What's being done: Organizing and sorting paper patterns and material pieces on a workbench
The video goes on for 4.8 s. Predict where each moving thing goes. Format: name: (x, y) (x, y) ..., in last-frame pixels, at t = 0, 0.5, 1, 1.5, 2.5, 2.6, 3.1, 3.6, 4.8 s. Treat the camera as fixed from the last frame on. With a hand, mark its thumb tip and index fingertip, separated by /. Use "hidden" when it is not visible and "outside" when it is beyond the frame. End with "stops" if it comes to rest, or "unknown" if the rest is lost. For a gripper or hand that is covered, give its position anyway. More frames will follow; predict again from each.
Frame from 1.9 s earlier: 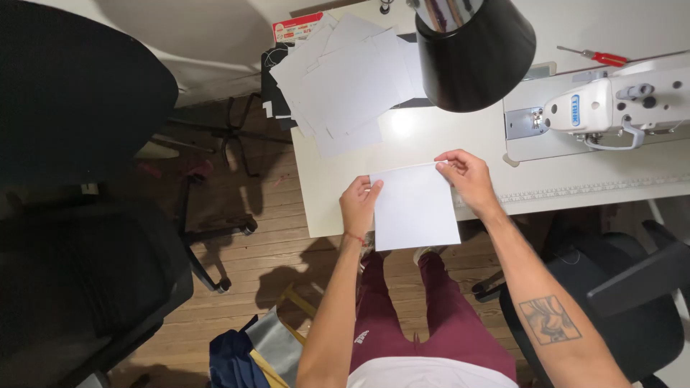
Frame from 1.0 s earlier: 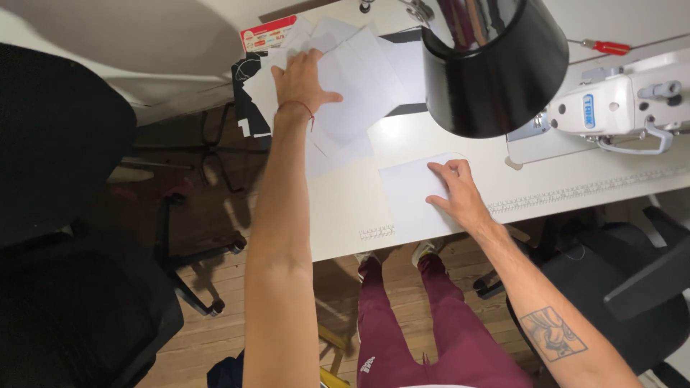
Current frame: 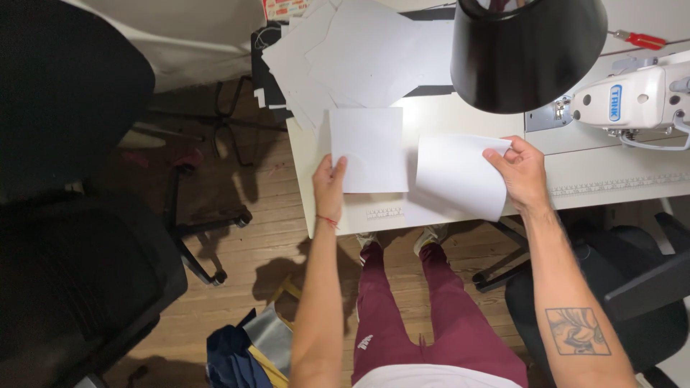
white square piece: (461, 175) (433, 159) (433, 159) hidden hidden hidden hidden hidden hidden
white square piece: (369, 150) (361, 196) (433, 206) (442, 183) (486, 153) stops
white square piece: hidden hidden hidden hidden (381, 114) (398, 160) (402, 195) (383, 186) hidden
left hand: (340, 158)/(341, 152) (358, 184)/(343, 145) (396, 199)/(390, 194) (421, 200)/(402, 170) (360, 122)/(360, 113) (367, 144)/(362, 126) (369, 175)/(368, 163) (383, 114)/(369, 102) (362, 166)/(354, 154)
right hand: (483, 151)/(490, 143) (390, 231)/(401, 159) (464, 178)/(468, 168) (464, 172)/(473, 147) (447, 157)/(464, 126) (437, 162)/(467, 115) (418, 195)/(410, 183) (423, 166)/(436, 140) (424, 210)/(426, 210)

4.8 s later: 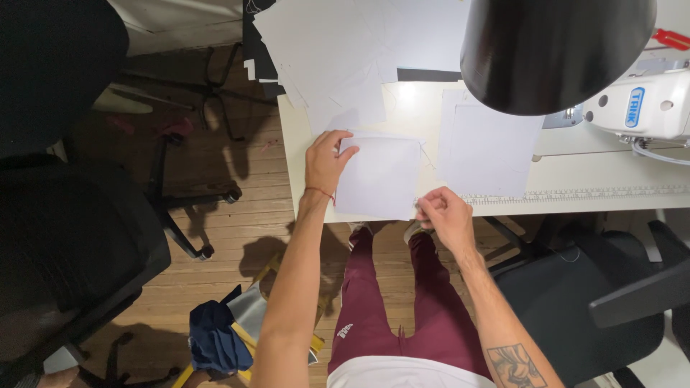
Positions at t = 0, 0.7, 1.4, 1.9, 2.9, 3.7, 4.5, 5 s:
white square piece: hidden (325, 51) (354, 106) (383, 207) (377, 181) (375, 186) stops
white square piece: hidden hidden hidden hidden hidden hidden (295, 59) (325, 56)
left hand: (361, 150)/(353, 136) (339, 95)/(324, 75) (322, 158)/(317, 143) (357, 169)/(341, 153) (352, 146)/(336, 123) (279, 59)/(272, 58) (314, 75)/(279, 47) (313, 112)/(298, 109)
right hand: (421, 203)/(423, 202) (406, 210)/(401, 190) (397, 205)/(431, 153) (404, 197)/(416, 179) (399, 191)/(432, 152) (430, 184)/(438, 165) (515, 180)/(548, 153) (447, 179)/(457, 160)

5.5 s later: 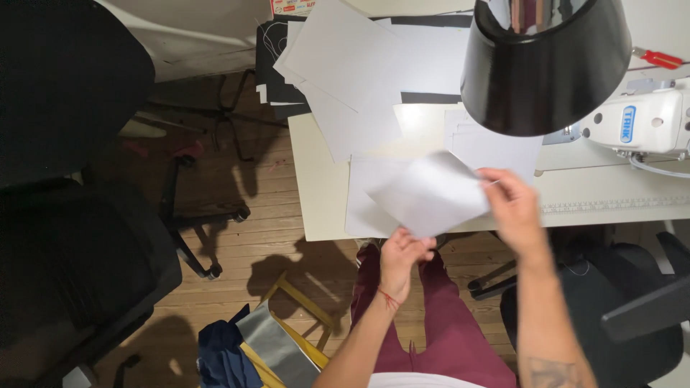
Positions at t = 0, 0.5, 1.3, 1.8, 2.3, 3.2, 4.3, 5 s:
white square piece: (369, 203) (392, 198) (450, 196) (457, 187) (451, 187) (448, 188) (447, 187) hidden
white square piece: (431, 194) (488, 169) hidden hidden hidden hidden hidden hidden
white square piece: (340, 54) (340, 54) (340, 54) (340, 54) (340, 54) (340, 54) (343, 46) (459, 171)
left hand: (429, 244)/(420, 230) (383, 201)/(348, 169) (430, 200)/(402, 178) (426, 195)/(400, 166) (416, 201)/(405, 172) (415, 201)/(404, 169) (324, 68)/(288, 46) (470, 216)/(469, 211)
right hand: (486, 183)/(478, 174) (502, 156)/(512, 117) (522, 184)/(502, 170) (500, 187)/(506, 166) (483, 194)/(494, 169) (478, 177)/(490, 168) (483, 181)/(493, 174) (447, 210)/(452, 194)

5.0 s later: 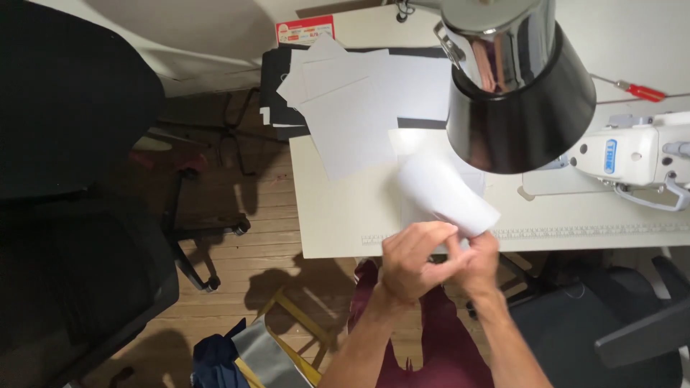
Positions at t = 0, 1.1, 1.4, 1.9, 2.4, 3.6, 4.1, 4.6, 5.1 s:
white square piece: (354, 138) (360, 190) (445, 234) (447, 213) (443, 211) (444, 179) hidden hidden hidden
white square piece: hidden (350, 93) (350, 93) (350, 93) (350, 93) (443, 224) (444, 213) stops
white square piece: hidden hidden hidden hidden hidden (333, 90) (333, 90) (331, 92) (378, 132)
left hand: (461, 238)/(459, 232) (363, 204)/(336, 192) (411, 218)/(378, 190) (412, 222)/(407, 207) (407, 216)/(402, 199) (416, 205)/(412, 196) (383, 158)/(367, 147) (358, 138)/(334, 111) (356, 159)/(365, 150)
right hand: (440, 230)/(445, 214) (403, 269)/(435, 207) (470, 222)/(470, 210) (466, 220)/(491, 193) (469, 219)/(487, 196) (464, 224)/(476, 207) (464, 214)/(491, 207) (472, 213)/(494, 204) (490, 207)/(498, 202)

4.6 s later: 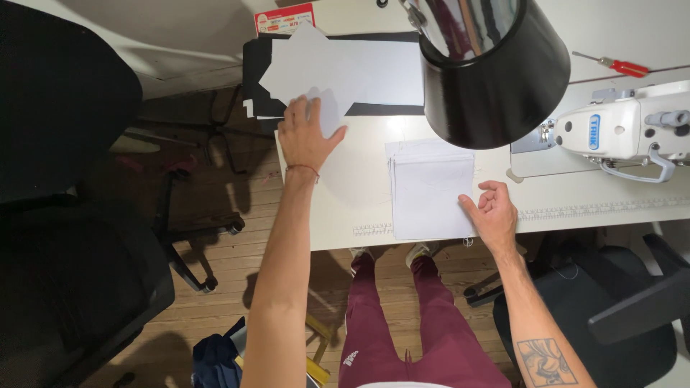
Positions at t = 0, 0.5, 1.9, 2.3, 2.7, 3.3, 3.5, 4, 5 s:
white square piece: (313, 81) (361, 118) (435, 202) hidden hidden hidden hidden hidden hidden
stack of white square pieces: hidden hidden (440, 191) (438, 193) (437, 196) (427, 190) (421, 189) (412, 200) (410, 203)
left hand: (344, 128)/(318, 100) (342, 148)/(351, 138) (412, 181)/(393, 150) (417, 185)/(403, 158) (422, 186)/(405, 166) (410, 180)/(387, 162) (403, 181)/(389, 167) (403, 198)/(390, 187) (396, 192)/(389, 178)
right hand: (460, 196)/(482, 187) (478, 190)/(486, 185) (457, 196)/(479, 180) (445, 187)/(468, 159) (445, 178)/(460, 161) (437, 181)/(455, 159) (429, 179)/(450, 147) (409, 199)/(405, 171) (403, 192)/(410, 165)

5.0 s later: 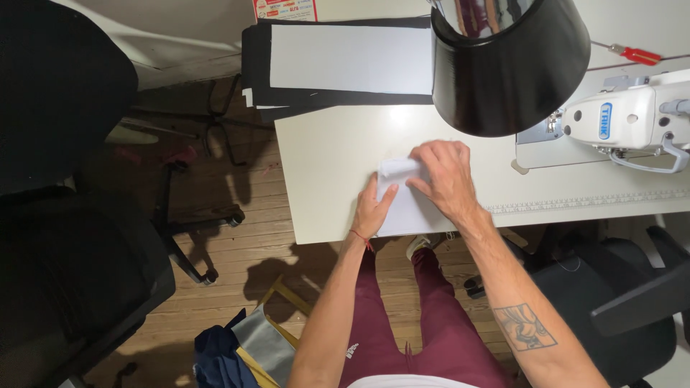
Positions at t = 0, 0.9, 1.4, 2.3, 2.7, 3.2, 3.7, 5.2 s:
stack of white square pieces: (415, 197) (409, 186) (463, 169) (491, 195) (477, 184) (490, 177) stops
long white rectangular piece: (353, 59) (353, 59) (353, 59) (360, 124) (348, 92) (412, 215) (457, 178) (433, 141)
stack of long black pieces: (345, 73) (345, 73) (345, 73) (349, 135) (364, 129) (364, 129) (360, 127) (341, 143)
left hand: (399, 185)/(391, 171) (387, 181)/(363, 153) (371, 141)/(367, 126) (390, 152)/(365, 112) (345, 131)/(341, 141) (405, 206)/(406, 195) (368, 159)/(334, 118) (320, 157)/(310, 155)
right hand: (406, 185)/(414, 158) (426, 191)/(442, 163) (485, 176)/(510, 151) (515, 206)/(532, 188) (502, 196)/(528, 179) (422, 259)/(427, 204) (466, 181)/(478, 167) (442, 165)/(463, 164)

